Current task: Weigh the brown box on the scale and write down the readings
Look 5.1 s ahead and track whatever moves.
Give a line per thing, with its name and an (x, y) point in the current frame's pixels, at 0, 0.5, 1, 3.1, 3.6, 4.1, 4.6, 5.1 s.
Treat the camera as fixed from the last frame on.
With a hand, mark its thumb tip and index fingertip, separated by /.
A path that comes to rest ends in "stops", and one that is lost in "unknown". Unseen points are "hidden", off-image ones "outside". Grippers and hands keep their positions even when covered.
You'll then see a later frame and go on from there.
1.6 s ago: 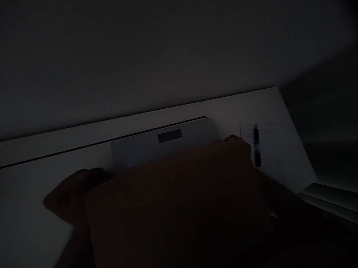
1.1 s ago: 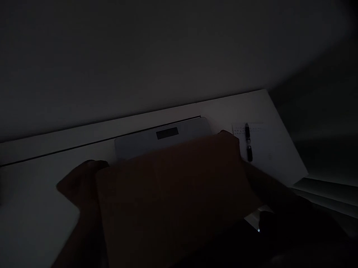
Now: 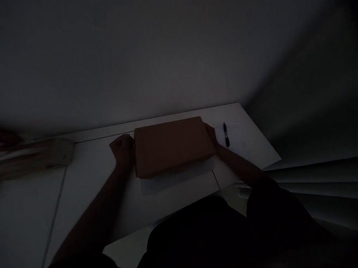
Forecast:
brown cardboard box: (172, 147) (172, 147) (172, 147) (174, 144) (155, 146) (65, 186) (57, 203) (62, 199)
left hand: (131, 138)/(129, 145) (131, 138)/(131, 148) (111, 152)/(118, 160) (143, 163)/(135, 140) (112, 177)/(98, 146) outside outside outside
right hand: (199, 125)/(202, 132) (205, 119)/(206, 128) (213, 123)/(210, 129) (211, 136)/(198, 126) (195, 135)/(182, 122) (113, 156)/(106, 156) (87, 173)/(84, 169) unknown

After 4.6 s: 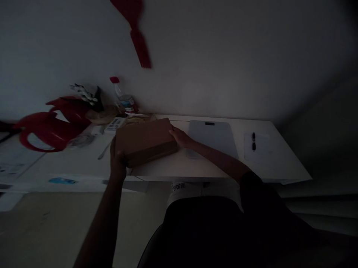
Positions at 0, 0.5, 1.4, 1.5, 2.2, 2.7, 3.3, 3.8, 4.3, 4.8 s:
brown cardboard box: (146, 142) (146, 143) (156, 140) (140, 149) stops
black pen: (253, 141) (253, 141) (253, 141) (253, 141) (253, 141) (252, 139) (272, 137) (271, 134) (270, 133) (269, 132)
left hand: (124, 150)/(115, 138) (125, 151)/(117, 139) (173, 151)/(173, 136) (202, 151)/(214, 140) (259, 177)/(267, 176) (258, 173)/(263, 171) (259, 173)/(262, 171) stops

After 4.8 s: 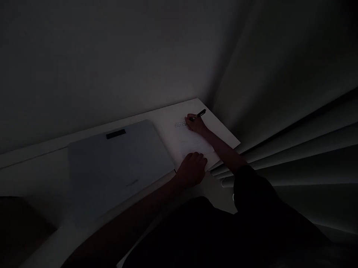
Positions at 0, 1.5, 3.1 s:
black pen: (196, 117) (191, 130) (188, 130)
right hand: (185, 118)/(190, 123) (186, 122)/(182, 120) (26, 218)/(28, 190)

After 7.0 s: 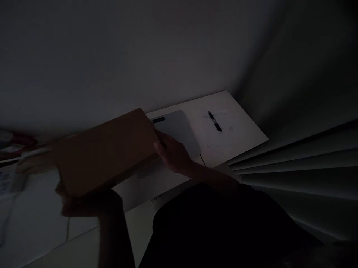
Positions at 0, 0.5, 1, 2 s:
brown cardboard box: (106, 153) (155, 137) (157, 136) (158, 137)
right hand: (153, 143)/(149, 129) (189, 133)/(183, 126) (190, 131)/(183, 133) (194, 127)/(187, 122)

